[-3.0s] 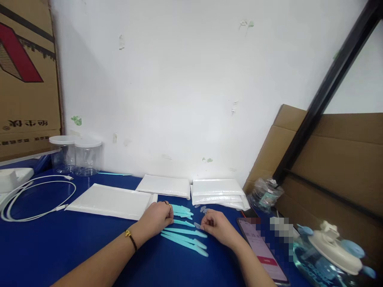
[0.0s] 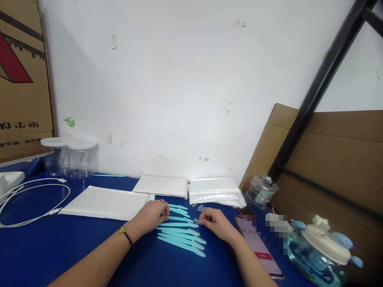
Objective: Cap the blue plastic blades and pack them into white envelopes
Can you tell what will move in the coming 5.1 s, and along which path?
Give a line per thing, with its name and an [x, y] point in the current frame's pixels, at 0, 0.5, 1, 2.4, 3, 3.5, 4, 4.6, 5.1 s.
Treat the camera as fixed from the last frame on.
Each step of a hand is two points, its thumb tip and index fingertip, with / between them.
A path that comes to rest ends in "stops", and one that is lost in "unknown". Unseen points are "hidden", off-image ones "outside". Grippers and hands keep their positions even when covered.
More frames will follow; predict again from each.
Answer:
blue plastic blade: [178, 219] [183, 222] [186, 228] [186, 228] [186, 228] [186, 228] [186, 228] hidden hidden
blue plastic blade: [178, 211] [178, 211] [178, 213] [182, 222] [179, 225] stops
blue plastic blade: hidden hidden hidden [179, 210] [175, 211] [174, 210] [177, 214] [179, 220] [179, 220]
left hand: [165, 217]/[166, 219] [172, 219]/[173, 219] [171, 213]/[176, 210] [177, 220]/[176, 223] [168, 211]/[170, 211] [171, 213]/[170, 210] [170, 214]/[169, 216] [174, 210]/[176, 204] [170, 212]/[173, 208]
right hand: [202, 221]/[201, 224] [202, 219]/[199, 220] [206, 215]/[204, 218] [196, 225]/[195, 226] [204, 213]/[200, 212] [198, 216]/[198, 220] [200, 218]/[197, 219] [200, 212]/[193, 207] [205, 212]/[198, 208]

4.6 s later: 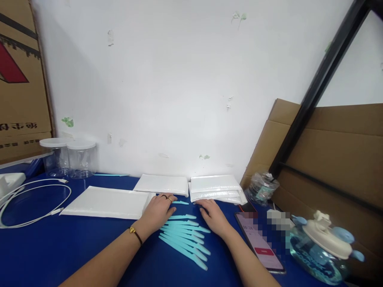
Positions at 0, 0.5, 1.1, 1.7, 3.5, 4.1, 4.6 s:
white padded envelope: [106, 203] [106, 203] [106, 203] [106, 203] [106, 203] [114, 209] [116, 210]
bunch of blue plastic blades: [185, 238] [185, 238] [185, 238] [185, 238] [220, 237] [232, 238] [210, 206]
blue plastic blade: [178, 203] [177, 209] [179, 213] [186, 206] hidden hidden hidden
clear plastic blade cap: hidden [201, 210] [207, 205] [200, 203] hidden hidden hidden
left hand: [175, 208]/[177, 202] [171, 210]/[174, 206] [169, 211]/[170, 211] [176, 207]/[176, 209] [206, 275]/[198, 219] [111, 240]/[132, 193] [111, 235]/[140, 193]
right hand: [202, 210]/[194, 204] [207, 210]/[199, 206] [208, 209]/[203, 204] [204, 200]/[204, 201] [211, 223]/[204, 218] [220, 226]/[214, 220] [195, 201]/[194, 205]

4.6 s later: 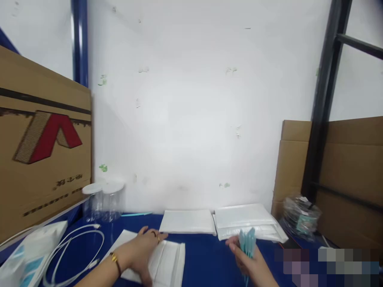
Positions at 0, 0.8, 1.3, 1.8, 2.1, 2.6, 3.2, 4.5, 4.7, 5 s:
white padded envelope: [150, 257] [193, 248] [253, 239] [250, 257] [246, 256] [241, 256] [226, 262] [189, 239] [194, 250] [198, 256]
bunch of blue plastic blades: [247, 250] [262, 215] [286, 198] [267, 214] [251, 231] hidden hidden hidden hidden hidden
left hand: outside/[169, 234] [201, 261]/[201, 232] [259, 258]/[242, 221] [262, 264]/[238, 221] [252, 268]/[222, 222] [247, 280]/[216, 228] [210, 240]/[214, 221] [192, 261]/[192, 221] [194, 270]/[202, 229] [196, 278]/[206, 239]
right hand: [229, 244]/[228, 247] [252, 199]/[247, 215] [274, 187]/[277, 206] [260, 215]/[249, 209] [243, 228]/[234, 210] [249, 261]/[250, 203] [239, 218]/[240, 225] [219, 246]/[210, 232] [239, 239]/[229, 232] [236, 249]/[232, 242]

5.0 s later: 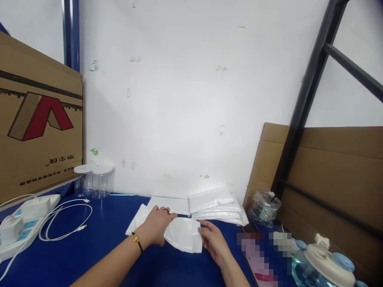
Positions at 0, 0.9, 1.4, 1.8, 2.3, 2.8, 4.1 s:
white padded envelope: [168, 229] [167, 223] [127, 214] [119, 221] stops
bunch of blue plastic blades: hidden hidden [183, 243] [187, 250] [191, 249] stops
blue plastic blade: hidden hidden hidden [170, 236] [181, 231] [181, 226] [182, 221]
left hand: [162, 244]/[176, 217] [159, 234]/[174, 215] [118, 229]/[140, 204] [160, 235]/[168, 228] [167, 225]/[167, 228] [166, 220]/[165, 224] [171, 217]/[170, 223]
right hand: [199, 226]/[199, 222] [192, 244]/[188, 235] [192, 250]/[191, 241] [194, 277]/[189, 243] [200, 229]/[197, 231] [198, 229]/[197, 232] [207, 225]/[207, 226]

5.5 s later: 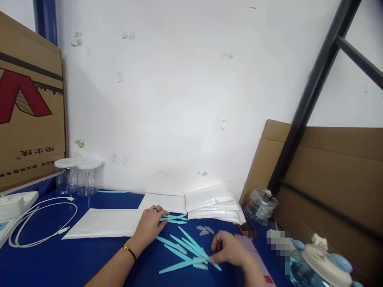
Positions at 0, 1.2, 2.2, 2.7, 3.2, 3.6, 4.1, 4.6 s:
blue plastic blade: [172, 244] [172, 244] [172, 244] [172, 244] [172, 244] [175, 239] [170, 228] hidden
blue plastic blade: hidden [187, 250] [185, 252] [176, 224] [172, 225] hidden hidden hidden
blue plastic blade: [178, 265] [178, 265] [178, 265] [178, 265] [178, 265] [178, 265] [176, 271] [172, 222]
left hand: [166, 218]/[169, 215] [177, 233]/[179, 228] [174, 243]/[172, 242] [168, 220]/[166, 224] [165, 225]/[164, 219] [173, 240]/[170, 237] [175, 236]/[173, 232] [172, 226]/[171, 223]
right hand: [213, 255]/[213, 248] [201, 244]/[200, 245] [198, 255]/[197, 254] [200, 232]/[201, 236] [199, 225]/[198, 226] [185, 241]/[185, 246] [195, 266]/[197, 259] [200, 231]/[202, 231]

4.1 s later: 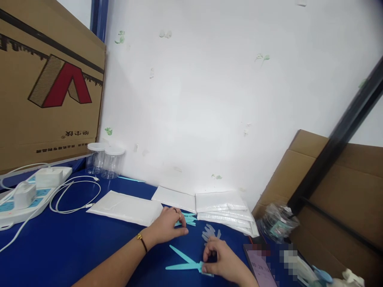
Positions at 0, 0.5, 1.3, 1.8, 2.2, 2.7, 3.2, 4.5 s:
blue plastic blade: [184, 266] [184, 218] hidden hidden hidden hidden hidden hidden
blue plastic blade: hidden hidden hidden [185, 220] [188, 222] [189, 227] [191, 229] [183, 252]
clear plastic blade cap: hidden hidden hidden [200, 230] [208, 229] [208, 226] [202, 230] [196, 262]
left hand: [187, 232]/[185, 228] [184, 222]/[183, 218] [178, 223]/[179, 223] [184, 222]/[185, 222] [185, 223]/[186, 224] [187, 227]/[186, 229] [186, 229]/[186, 232] [178, 229]/[179, 231]
right hand: [204, 266]/[206, 260] [210, 233]/[213, 234] [217, 235]/[217, 234] [207, 233]/[204, 234] [211, 224]/[210, 228] [214, 222]/[213, 228] [205, 229]/[203, 229] [211, 242]/[208, 243]

